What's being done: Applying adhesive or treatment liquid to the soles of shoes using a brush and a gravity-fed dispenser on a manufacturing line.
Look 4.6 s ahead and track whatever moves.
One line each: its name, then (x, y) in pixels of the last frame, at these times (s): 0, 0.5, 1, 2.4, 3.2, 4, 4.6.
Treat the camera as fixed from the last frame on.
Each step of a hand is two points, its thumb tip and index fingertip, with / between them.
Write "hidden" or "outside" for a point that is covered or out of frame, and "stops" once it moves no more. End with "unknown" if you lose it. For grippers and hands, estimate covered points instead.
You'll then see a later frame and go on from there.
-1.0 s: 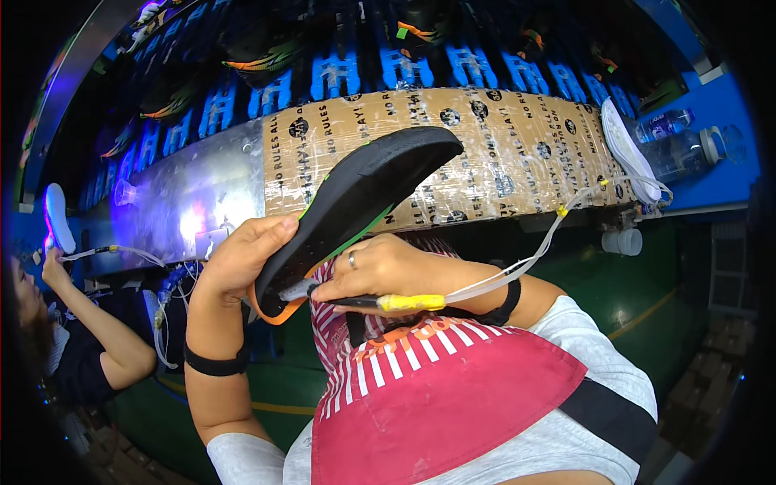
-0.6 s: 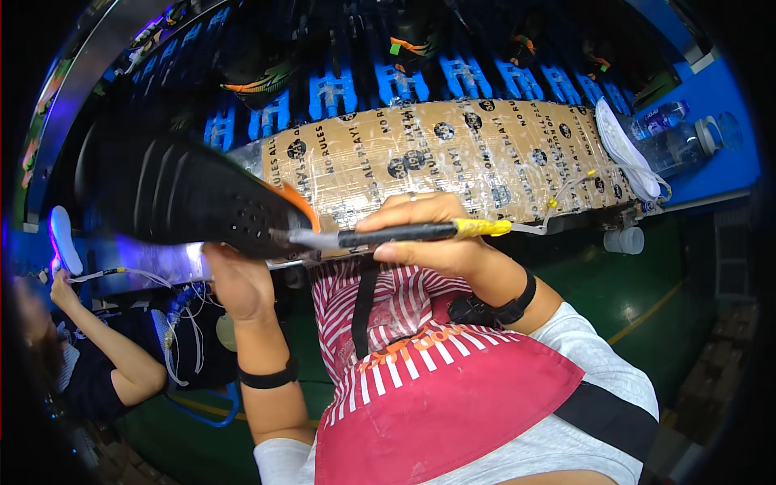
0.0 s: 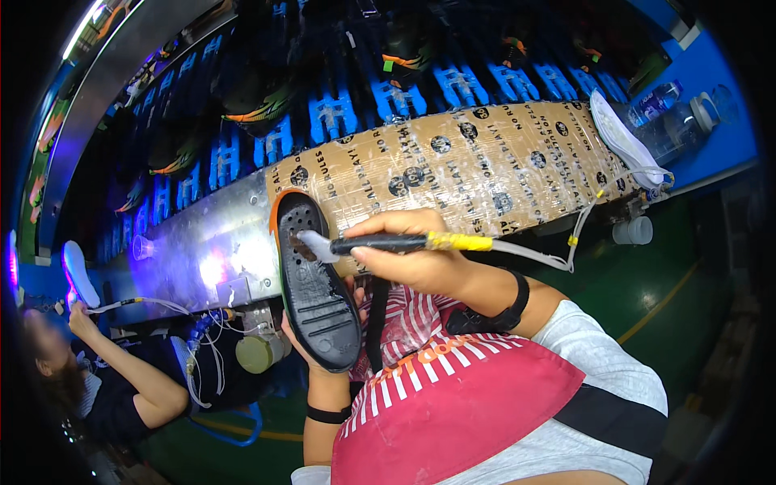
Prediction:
black shoe sole with orange and green trim: (315, 281) (321, 273) (321, 275) (246, 250) (198, 271) (291, 233) (323, 280)
glue brush with yellow tape and feed tube: (394, 244) (342, 226) (331, 239) (336, 308) (360, 351) (370, 343) (385, 355)
left hand: (283, 307)/(327, 273) (286, 306)/(340, 268) (281, 306)/(328, 259) (241, 307)/(270, 237) (211, 343)/(243, 247) (215, 290)/(268, 242) (267, 277)/(290, 267)
right hand: (359, 256)/(347, 236) (313, 222)/(316, 202) (303, 239)/(301, 216) (305, 328)/(290, 308) (343, 372)/(315, 361) (355, 355)/(334, 354) (376, 352)/(349, 357)

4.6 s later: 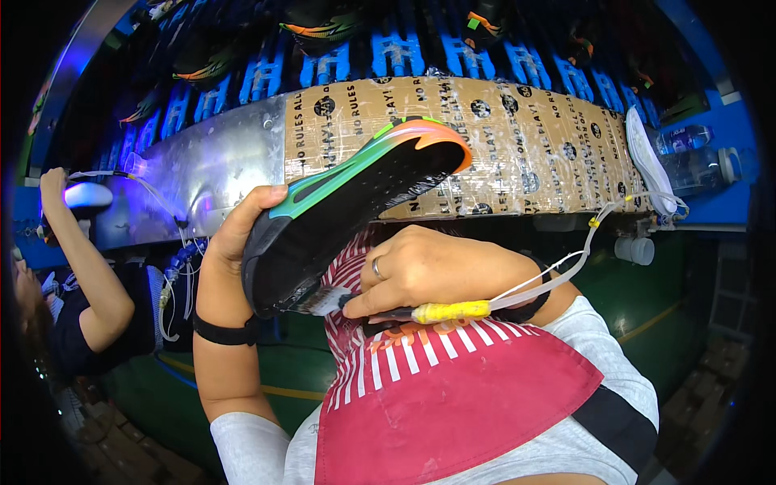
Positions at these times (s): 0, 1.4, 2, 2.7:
black shoe sole with orange and green trim: (339, 212) (322, 227) (311, 211) (338, 210)
glue brush with yellow tape and feed tube: (394, 312) (454, 160) (468, 169) (391, 169)
left hand: (275, 196)/(303, 192) (259, 242)/(314, 218) (275, 260)/(305, 221) (303, 262)/(312, 213)
right hand: (383, 307)/(352, 309) (418, 161)/(416, 143) (446, 154)/(433, 131) (380, 169)/(339, 125)

